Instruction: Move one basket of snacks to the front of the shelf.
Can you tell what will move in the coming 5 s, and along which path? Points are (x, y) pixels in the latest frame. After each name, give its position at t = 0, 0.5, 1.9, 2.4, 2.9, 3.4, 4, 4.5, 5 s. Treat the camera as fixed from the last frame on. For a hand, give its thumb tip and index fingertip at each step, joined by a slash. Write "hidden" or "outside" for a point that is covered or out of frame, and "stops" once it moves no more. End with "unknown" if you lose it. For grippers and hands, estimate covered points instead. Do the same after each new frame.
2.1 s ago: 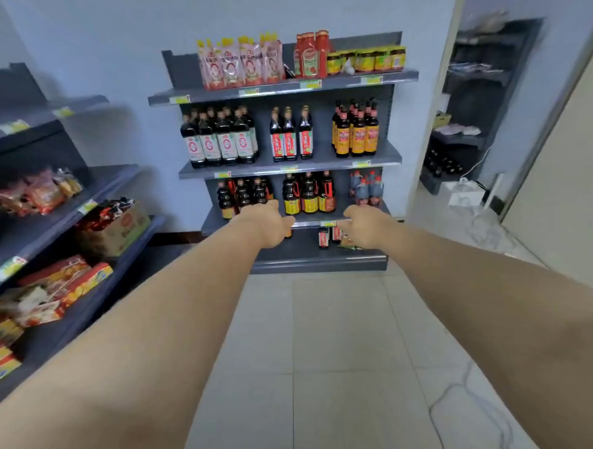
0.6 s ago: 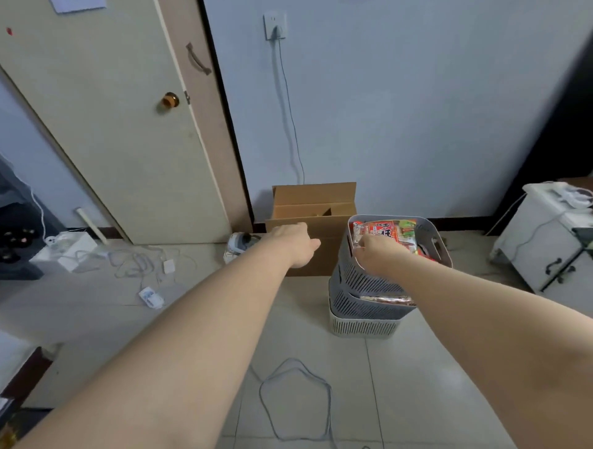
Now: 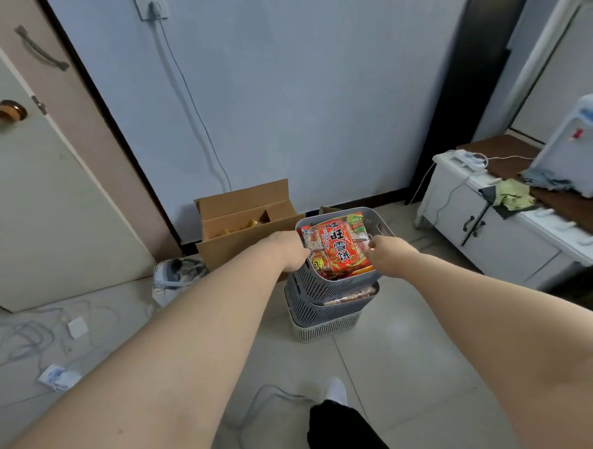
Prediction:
gray slotted plastic basket: (343, 253) (343, 253) (347, 245) (334, 246) (271, 307) outside outside hidden hidden
left hand: (309, 246)/(300, 240) (322, 234)/(317, 237) (300, 234)/(311, 249) (274, 239)/(290, 253) (181, 332)/(206, 343) outside unknown
right hand: (364, 246)/(369, 245) (370, 225)/(370, 226) (374, 219)/(382, 228) (364, 213)/(371, 223) (300, 250)/(305, 256) (184, 360)/(200, 358) outside unknown

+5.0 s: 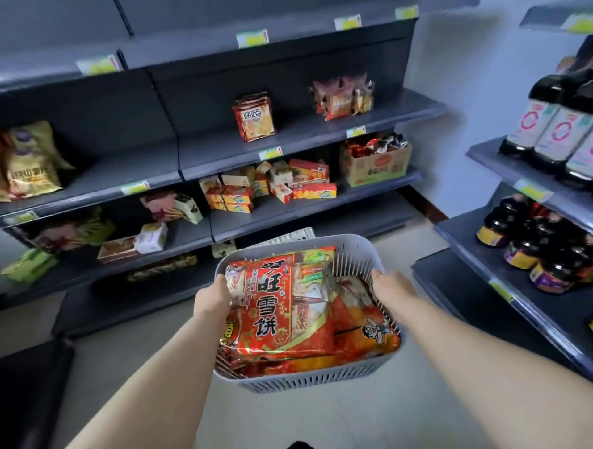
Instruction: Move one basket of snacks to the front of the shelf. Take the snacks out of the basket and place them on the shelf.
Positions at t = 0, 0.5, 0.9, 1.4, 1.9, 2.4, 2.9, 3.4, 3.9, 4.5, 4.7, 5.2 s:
gray slotted plastic basket: (309, 312) (280, 234) (277, 222) (281, 226) stops
red rice cracker bag: (276, 304) (276, 304) (276, 304) (276, 304) (276, 304) (275, 285) (279, 282) (278, 238) (269, 241) (206, 249) (213, 257) (214, 268)
red rice cracker bag: hidden hidden hidden hidden hidden hidden hidden (278, 220) (278, 220) (271, 210) (272, 215) (273, 220)
left hand: (221, 276)/(228, 294) (219, 221)/(223, 235) (224, 214)/(229, 226) (235, 221)/(235, 231) (238, 223)/(235, 232) (238, 221)/(233, 219) (233, 227)/(232, 226) (245, 182)/(242, 197) (245, 177)/(242, 195) (205, 182)/(198, 200) (210, 188)/(206, 206) (217, 192)/(208, 211)
right hand: (377, 268)/(382, 283) (327, 203)/(336, 213) (318, 195)/(326, 204) (317, 201)/(324, 209) (314, 204)/(325, 208) (285, 207)/(291, 211) (272, 215)/(291, 218) (285, 177)/(287, 184) (282, 177)/(285, 183) (294, 201)/(292, 206) (291, 209)/(292, 211) (289, 212)/(295, 215)

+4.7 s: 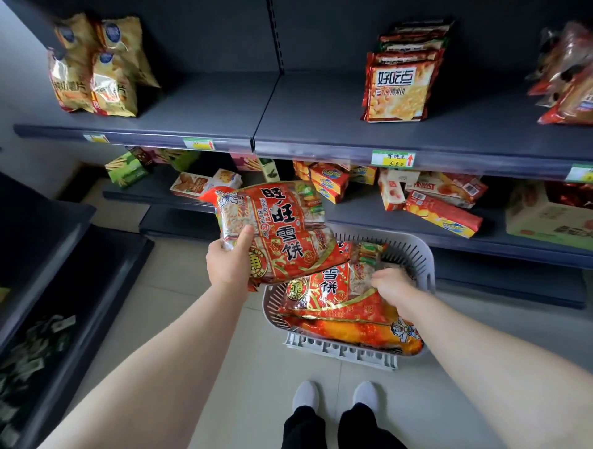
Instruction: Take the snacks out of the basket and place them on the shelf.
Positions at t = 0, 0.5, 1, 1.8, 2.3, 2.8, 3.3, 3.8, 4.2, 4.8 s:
red rice cracker bag: (276, 231) (277, 238) (291, 250) (282, 234) (266, 240) (266, 247) (228, 223) (64, 200) outside outside
red rice cracker bag: (334, 285) (336, 284) (337, 291) (348, 280) (342, 277) (340, 274) (298, 247) (110, 182) outside outside
left hand: (250, 223)/(241, 238) (260, 229)/(246, 243) (266, 242)/(258, 254) (259, 226)/(248, 239) (254, 231)/(227, 242) (244, 239)/(222, 250) (188, 220)/(168, 229) outside outside outside
right hand: (372, 279)/(374, 274) (368, 275)/(378, 276) (357, 277)/(372, 284) (393, 275)/(390, 276) (358, 268)/(365, 272) (354, 269)/(380, 262) (331, 238)/(340, 209) (168, 174)/(182, 139) outside outside

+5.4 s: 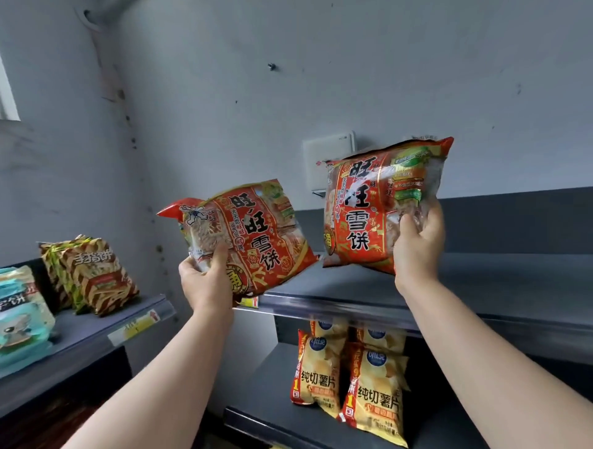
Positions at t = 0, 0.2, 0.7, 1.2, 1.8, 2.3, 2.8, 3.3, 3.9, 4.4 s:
red rice cracker bag: (246, 239) (261, 237) (310, 232) (302, 229) hidden hidden hidden hidden hidden hidden
red rice cracker bag: (380, 206) (363, 216) (377, 187) (351, 205) (290, 228) (283, 233) (279, 238) (279, 238) hidden hidden
left hand: (223, 239)/(206, 252) (240, 232)/(226, 243) (289, 241)/(282, 241) (277, 236)/(276, 238) (272, 213)/(278, 228) (270, 213)/(258, 209) (379, 255)/(389, 239) outside unknown
right hand: (410, 214)/(419, 190) (393, 219)/(403, 198) (406, 191)/(419, 171) (391, 199)/(396, 190) (319, 228)/(330, 218) (317, 229)/(350, 217) (410, 283)/(419, 269) outside unknown

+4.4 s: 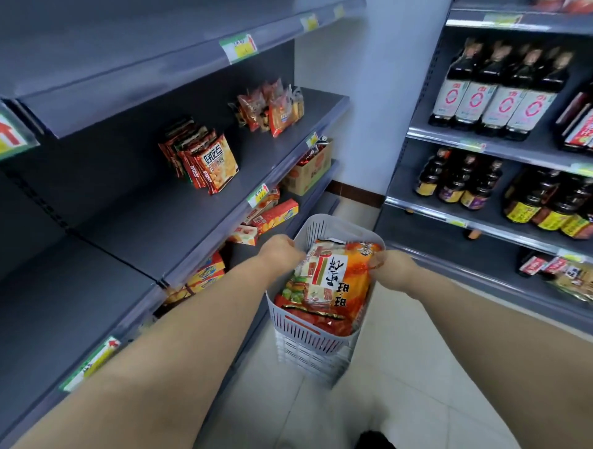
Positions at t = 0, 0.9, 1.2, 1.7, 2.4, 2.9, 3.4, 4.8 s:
large orange rice cracker bag: (332, 278) (336, 271) (333, 278) (333, 279) (334, 278) (331, 271) (327, 248) (174, 414)
left hand: (306, 253)/(298, 254) (329, 281)/(332, 282) (337, 305)/(336, 311) (341, 290)/(346, 304) (354, 314)/(341, 318) (338, 295)/(336, 297) (307, 227)/(304, 223) outside
right hand: (373, 268)/(371, 267) (364, 260)/(356, 257) (363, 265)/(354, 258) (365, 260)/(353, 257) (366, 265)/(351, 264) (358, 267)/(343, 259) (342, 243)/(330, 233) (233, 362)/(239, 306)

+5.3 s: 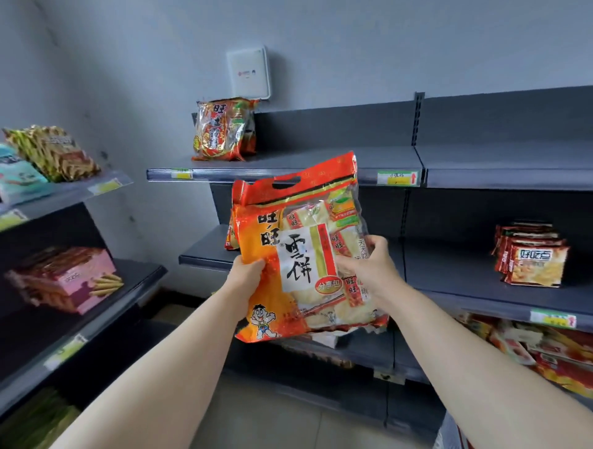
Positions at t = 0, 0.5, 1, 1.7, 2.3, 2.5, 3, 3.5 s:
red rice cracker bag: (221, 129) (221, 129) (221, 129) (210, 125) (238, 133) (268, 138) (286, 135) (286, 135)
large orange rice cracker bag: (302, 252) (248, 148) (247, 101) (251, 61) (255, 55) (251, 53) (201, 90) (219, 119)
left hand: (261, 258)/(255, 260) (210, 158)/(202, 159) (213, 135)/(205, 129) (209, 124)/(200, 133) (235, 120)/(237, 132) (247, 113)/(254, 129) (186, 110)/(181, 111) (201, 138)/(200, 135)
right hand: (332, 253)/(359, 239) (273, 159)/(294, 147) (262, 114)/(281, 106) (262, 79)/(278, 70) (266, 67)/(283, 60) (262, 66)/(279, 60) (219, 100)/(234, 92) (235, 134)/(247, 116)

